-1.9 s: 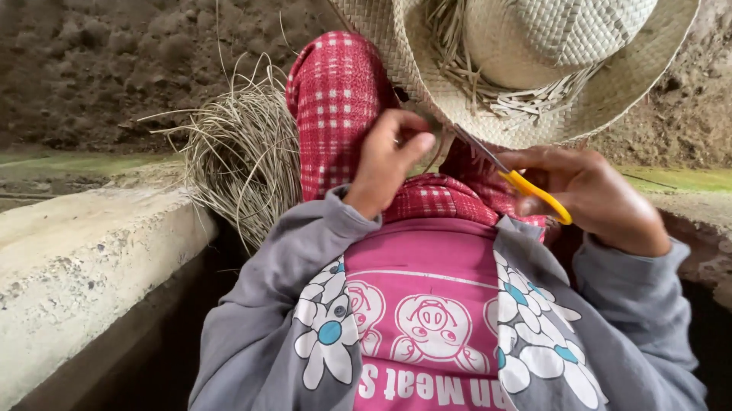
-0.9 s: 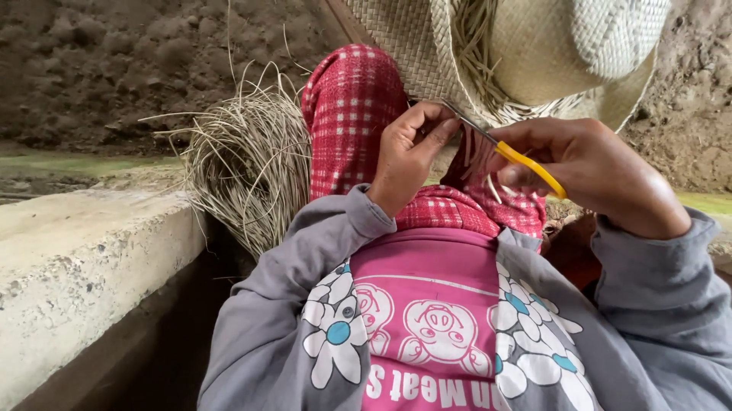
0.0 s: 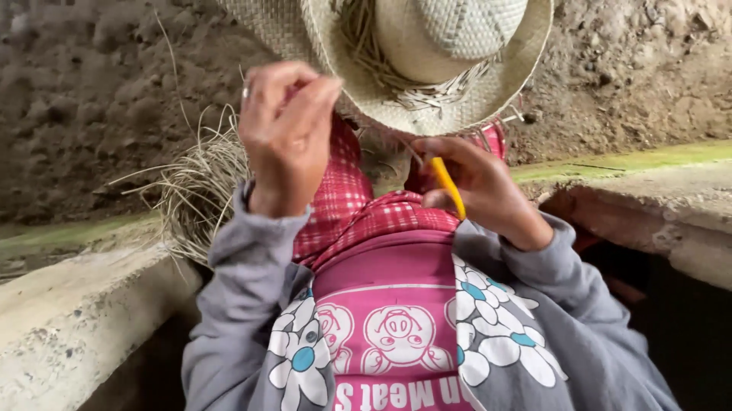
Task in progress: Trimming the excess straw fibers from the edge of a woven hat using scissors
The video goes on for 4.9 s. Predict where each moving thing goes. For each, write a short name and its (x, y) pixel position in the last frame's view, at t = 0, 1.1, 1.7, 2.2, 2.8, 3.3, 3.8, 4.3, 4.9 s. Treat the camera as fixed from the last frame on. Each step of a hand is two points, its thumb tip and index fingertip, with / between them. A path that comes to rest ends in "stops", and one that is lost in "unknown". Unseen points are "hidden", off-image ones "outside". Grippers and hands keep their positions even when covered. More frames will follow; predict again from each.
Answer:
yellow-handled scissors: (436, 168) (487, 145) (391, 190) (516, 116) (523, 66) (518, 72) (524, 79) (427, 161) (412, 177)
woven straw hat: (432, 34) (426, 50) (416, 44) (416, 44) (428, 49) (424, 53) (435, 56) (438, 60) (434, 69)
left hand: (336, 82)/(340, 80) (337, 113)/(338, 87) (405, 185)/(398, 163) (329, 122)/(325, 101) (403, 168)/(412, 146) (331, 130)/(305, 93) (320, 117)/(328, 93) (345, 123)/(346, 116) (366, 145)/(356, 142)
right hand: (421, 210)/(425, 144) (469, 149)/(479, 128) (399, 205)/(388, 166) (512, 139)/(525, 100) (520, 65)/(508, 61) (517, 53)/(514, 63) (536, 61)/(535, 63) (437, 197)/(417, 162) (428, 196)/(399, 179)

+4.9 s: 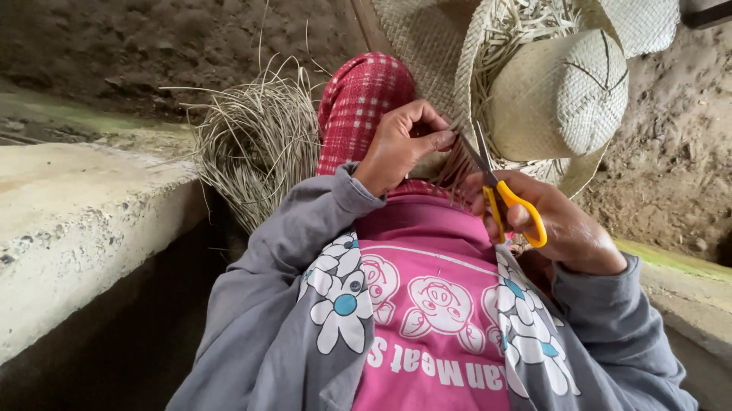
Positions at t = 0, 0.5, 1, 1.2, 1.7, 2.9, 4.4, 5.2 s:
yellow-handled scissors: (495, 186) (493, 177) (481, 174) (486, 171) (518, 204) (491, 170) (515, 189) (539, 172)
woven straw hat: (544, 94) (545, 96) (544, 95) (552, 88) (553, 92) (558, 83) (557, 81) (551, 87)
left hand: (449, 142)/(442, 136) (453, 144)/(453, 146) (459, 145)/(454, 148) (459, 147)/(456, 150) (466, 155)/(459, 149) (458, 148)/(448, 142) (456, 146)/(441, 141) (444, 131)/(430, 133)
right hand: (514, 209)/(472, 184) (497, 198)/(476, 177) (469, 194)/(466, 180) (471, 185)/(469, 169) (514, 231)/(498, 206) (477, 194)/(472, 172) (515, 218)/(489, 188) (517, 195)/(543, 156)

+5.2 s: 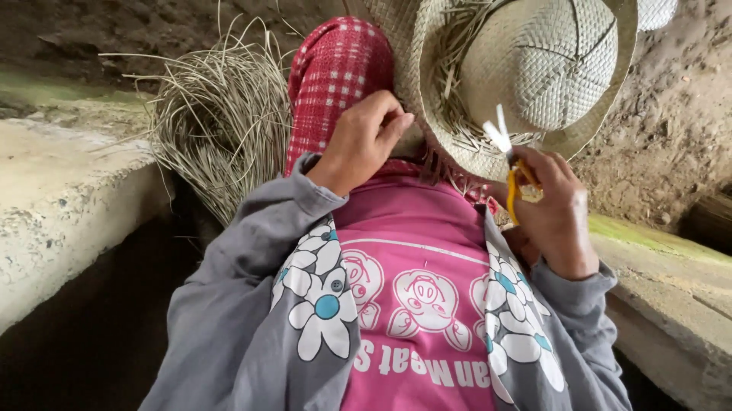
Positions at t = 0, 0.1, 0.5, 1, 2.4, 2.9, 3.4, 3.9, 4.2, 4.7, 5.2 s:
yellow-handled scissors: (511, 161) (491, 172) (505, 160) (523, 167) (495, 148) (486, 137) (502, 133) (509, 154) (498, 150) (469, 138) (474, 152)
woven straw hat: (526, 69) (522, 69) (556, 67) (556, 53) (553, 55) (545, 53) (549, 55) (549, 53) (549, 50) (538, 47) (535, 49)
left hand: (414, 118)/(399, 120) (432, 124)/(410, 114) (456, 87)/(449, 96) (486, 172)/(466, 150) (446, 105)/(443, 109) (443, 104)/(442, 109) (436, 106)/(430, 115) (448, 109)/(443, 113) (449, 106)/(450, 111) (443, 106)/(441, 114) (440, 111)/(440, 112)
right hand: (490, 184)/(516, 144) (488, 186)/(495, 156) (484, 167)/(505, 139) (486, 188)/(523, 153) (505, 161)/(491, 160) (491, 154)/(481, 141) (512, 154)/(493, 130) (523, 173)/(505, 153) (506, 166)/(491, 156) (469, 158)/(460, 143) (475, 165)/(465, 140)

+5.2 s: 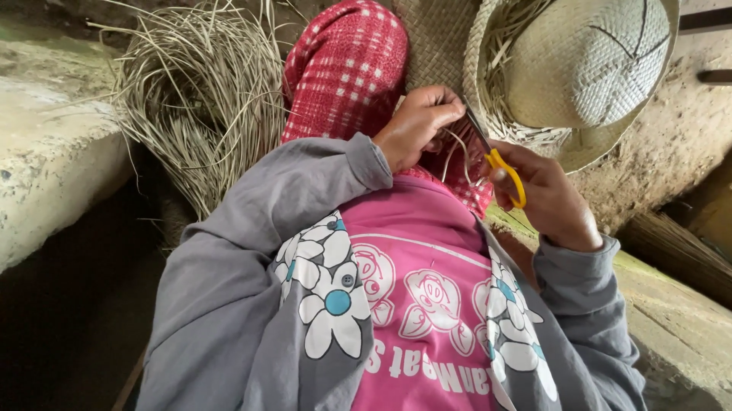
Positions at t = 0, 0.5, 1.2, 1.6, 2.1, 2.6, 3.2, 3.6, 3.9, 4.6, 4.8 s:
yellow-handled scissors: (492, 155) (483, 147) (489, 160) (490, 160) (560, 171) (497, 154) (501, 182) (499, 175) (493, 166) (528, 179) (539, 181)
left hand: (463, 110)/(462, 110) (459, 112)/(459, 109) (461, 115)/(455, 115) (459, 119)/(453, 119) (547, 60)/outside (498, 146)/(514, 120) (462, 123)/(465, 118) (461, 126)/(459, 125) (460, 128)/(457, 127) (477, 76)/(474, 79) (518, 80)/(533, 52)
right hand: (494, 168)/(483, 142) (484, 169)/(474, 136) (479, 188)/(484, 146) (476, 183)/(485, 147) (523, 199)/(553, 140) (474, 182)/(507, 141) (493, 207)/(500, 171) (486, 199)/(493, 165) (479, 192)/(487, 158) (512, 203)/(511, 174) (517, 203)/(528, 170)

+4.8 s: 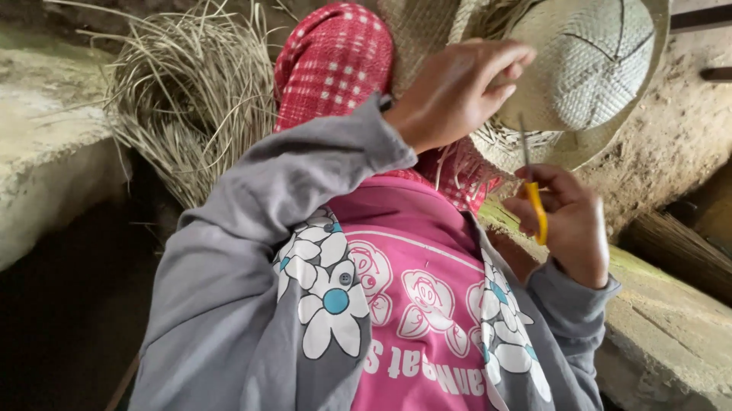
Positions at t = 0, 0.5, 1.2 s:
yellow-handled scissors: (531, 185) (492, 188) (489, 170)
left hand: (511, 84)/(526, 57) (451, 130)/(450, 129) (450, 132)/(448, 130)
right hand: (509, 206)/(520, 174) (480, 214)/(484, 180) (477, 195)/(481, 167)

